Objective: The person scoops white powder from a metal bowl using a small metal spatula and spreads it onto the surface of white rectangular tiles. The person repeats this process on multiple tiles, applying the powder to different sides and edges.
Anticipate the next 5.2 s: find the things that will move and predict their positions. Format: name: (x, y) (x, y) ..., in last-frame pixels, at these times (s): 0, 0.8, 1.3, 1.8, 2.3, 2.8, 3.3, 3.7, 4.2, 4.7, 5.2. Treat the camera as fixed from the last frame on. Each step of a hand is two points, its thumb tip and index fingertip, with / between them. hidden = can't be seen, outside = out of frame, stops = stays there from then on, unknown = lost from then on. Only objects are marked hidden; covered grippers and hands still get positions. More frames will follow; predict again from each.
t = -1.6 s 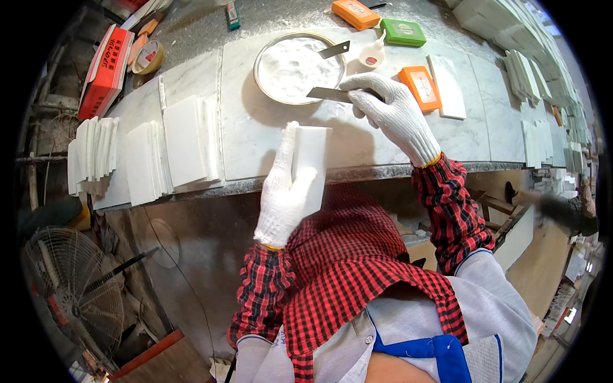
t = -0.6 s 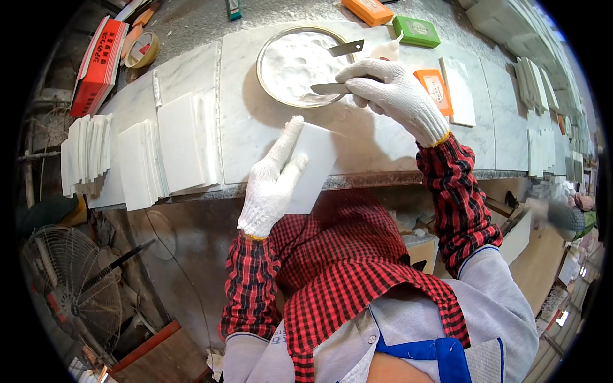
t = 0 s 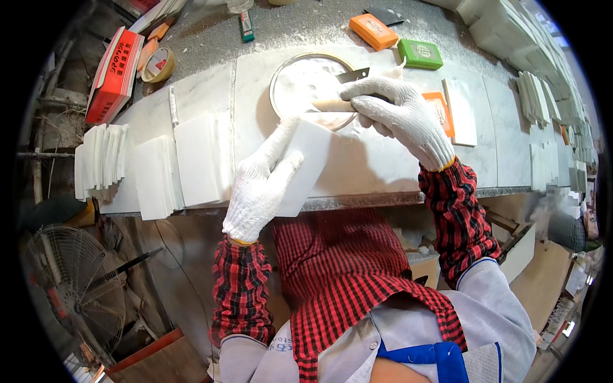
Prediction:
white rectangular tile: (303, 167) (302, 153) (302, 152) (301, 153) (302, 153) (304, 152) (303, 153) (303, 154) (302, 154) (308, 170) (306, 190)
flat metal spatula blade: (343, 105) (336, 91) (336, 89) (353, 90) (355, 107) (347, 106) (354, 101) (345, 101) (354, 99) (349, 114) (349, 114)
left hand: (298, 157)/(290, 119) (295, 142)/(292, 106) (295, 141)/(292, 107) (294, 142)/(293, 107) (297, 143)/(295, 100) (295, 142)/(293, 97) (296, 145)/(292, 103) (296, 146)/(296, 103) (295, 145)/(293, 107) (299, 160)/(295, 119) (301, 182)/(296, 138)
right hand: (358, 100)/(346, 98) (347, 85)/(335, 82) (351, 85)/(339, 81) (375, 90)/(364, 84) (375, 108)/(362, 96) (358, 104)/(349, 96) (369, 100)/(356, 96) (358, 99)/(348, 91) (362, 99)/(356, 92) (401, 101)/(399, 89) (387, 90)/(390, 77)

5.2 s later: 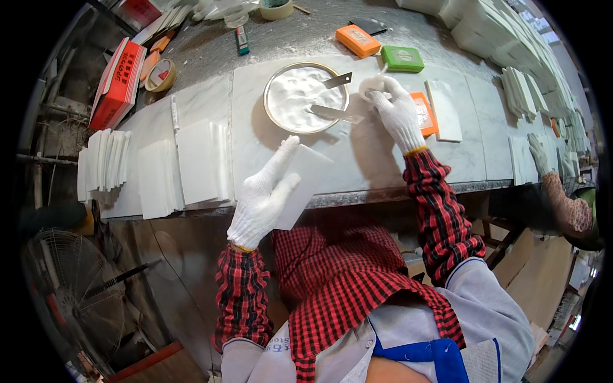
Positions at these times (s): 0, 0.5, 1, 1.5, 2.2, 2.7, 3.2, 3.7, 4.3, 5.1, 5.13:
white rectangular tile: (300, 186) (306, 179) (307, 180) (307, 180) (307, 180) (308, 180) (306, 179) (297, 177) (301, 176) (299, 165) (299, 164)
small white squeeze bottle: (372, 87) (365, 155) (358, 152) (357, 151) (358, 151) (357, 150) (359, 149) (377, 92) (368, 90) stops
left hand: (294, 178)/(289, 138) (298, 175)/(291, 131) (301, 179)/(294, 134) (300, 179)/(293, 135) (300, 178)/(293, 133) (300, 180)/(294, 134) (298, 178)/(292, 133) (289, 167)/(273, 126) (293, 158)/(277, 121) (295, 147)/(286, 110) (296, 146)/(286, 110)
right hand: (373, 93)/(376, 82) (372, 150)/(363, 147) (362, 139)/(353, 142) (359, 138)/(352, 141) (360, 137)/(352, 141) (359, 137)/(352, 140) (362, 137)/(355, 140) (377, 95)/(378, 83) (376, 112)/(384, 94) (362, 102)/(354, 97) (361, 102)/(352, 97)

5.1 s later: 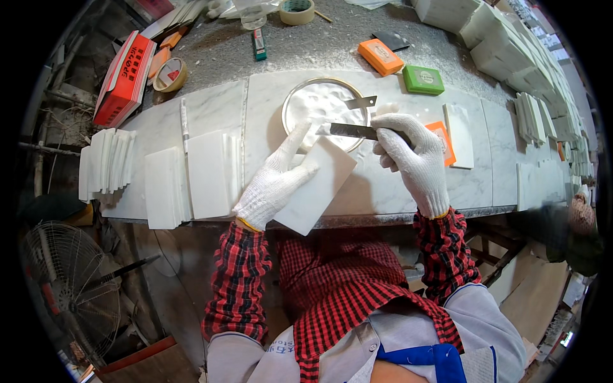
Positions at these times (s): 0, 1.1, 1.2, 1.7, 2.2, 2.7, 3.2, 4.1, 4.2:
white rectangular tile: (315, 185) (288, 182) (288, 191) (302, 205) (324, 210) (318, 188) (320, 189) (324, 186) (324, 186)
left hand: (313, 168)/(304, 126) (291, 158)/(305, 170) (292, 167)/(304, 182) (288, 178)/(325, 173) (307, 200)/(328, 172) (301, 179)/(303, 160) (302, 176)/(308, 159) (308, 176)/(304, 160) (309, 176)/(304, 160)
right hand: (384, 130)/(375, 122) (375, 136)/(378, 126) (374, 138)/(376, 129) (377, 142)/(377, 130) (374, 141)/(373, 130) (387, 135)/(382, 125) stops

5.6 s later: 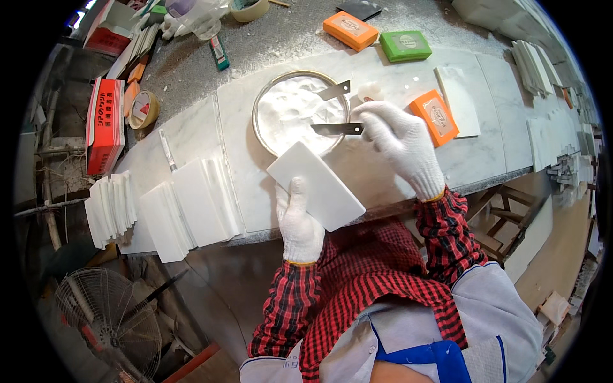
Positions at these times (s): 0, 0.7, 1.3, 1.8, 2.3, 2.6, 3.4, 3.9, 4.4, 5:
white rectangular tile: (316, 186) (321, 180) (323, 178) (322, 179) (322, 178) (317, 190) (279, 196) (270, 186) (264, 169) (267, 161)
flat metal spatula blade: (337, 128) (337, 128) (337, 128) (337, 128) (337, 128) (337, 128) (337, 128) (335, 130) (333, 116) (342, 115)
small white squeeze bottle: (371, 93) (397, 123) (363, 143) (362, 141) (361, 141) (385, 146) (388, 98) stops
left hand: (296, 178)/(292, 158) (304, 172)/(303, 156) (306, 168)/(303, 153) (307, 169)/(303, 152) (306, 169)/(302, 152) (296, 177)/(301, 159) (258, 181)/(259, 162) (255, 162)/(241, 134) (257, 143)/(241, 114) (264, 143)/(246, 100)
right hand: (372, 117)/(365, 109) (395, 132)/(388, 121) (368, 133)/(361, 137) (366, 130)/(360, 135) (366, 129)/(358, 129) (392, 139)/(378, 138) (388, 110)/(397, 86) (343, 126)/(342, 111) (342, 114)/(341, 103) (351, 112)/(349, 101)

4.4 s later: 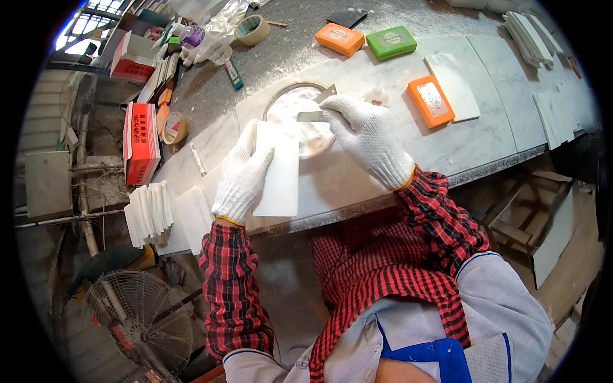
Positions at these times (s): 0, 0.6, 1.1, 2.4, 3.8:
white rectangular tile: (277, 169) (275, 162) (289, 170) (272, 191) (308, 193)
flat metal spatula blade: (318, 117) (325, 114) (354, 121) (345, 125) (378, 135)
left hand: (267, 147)/(254, 125) (270, 147)/(254, 114) (274, 192)/(273, 158) (262, 174)/(275, 163) (296, 178)/(281, 143)
right hand: (330, 114)/(328, 105) (337, 111)/(336, 103) (366, 119)/(363, 111) (356, 123)/(353, 114) (393, 137)/(390, 128)

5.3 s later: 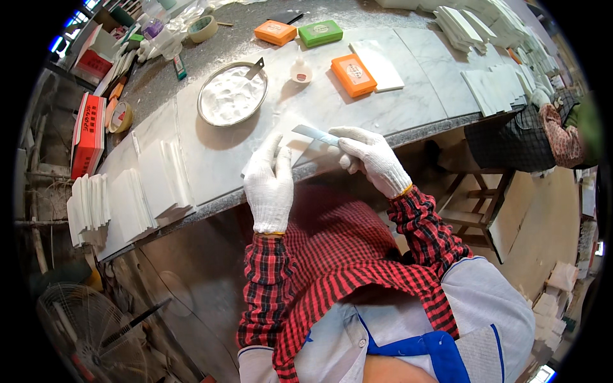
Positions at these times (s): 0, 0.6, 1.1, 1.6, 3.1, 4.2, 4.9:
white rectangular tile: (291, 146) (280, 154) stops
flat metal spatula blade: (319, 136) (305, 119) (233, 77) (230, 86) (208, 141) (264, 147) (266, 159)
flat metal spatula blade: (255, 69) (255, 69) (255, 69) (255, 69) (261, 68) (260, 139) (268, 131)
left hand: (282, 149)/(276, 134) (224, 158)/(220, 144) (224, 151)/(219, 139) (226, 153)/(222, 141) (220, 160)/(229, 151) (262, 176)/(271, 172) (264, 181)/(273, 177)
right hand: (343, 140)/(332, 133) (330, 122)/(318, 111) (252, 83)/(244, 76) (243, 101)/(243, 96) (264, 69)/(267, 58) (282, 152)/(280, 152) (284, 151)/(281, 153)

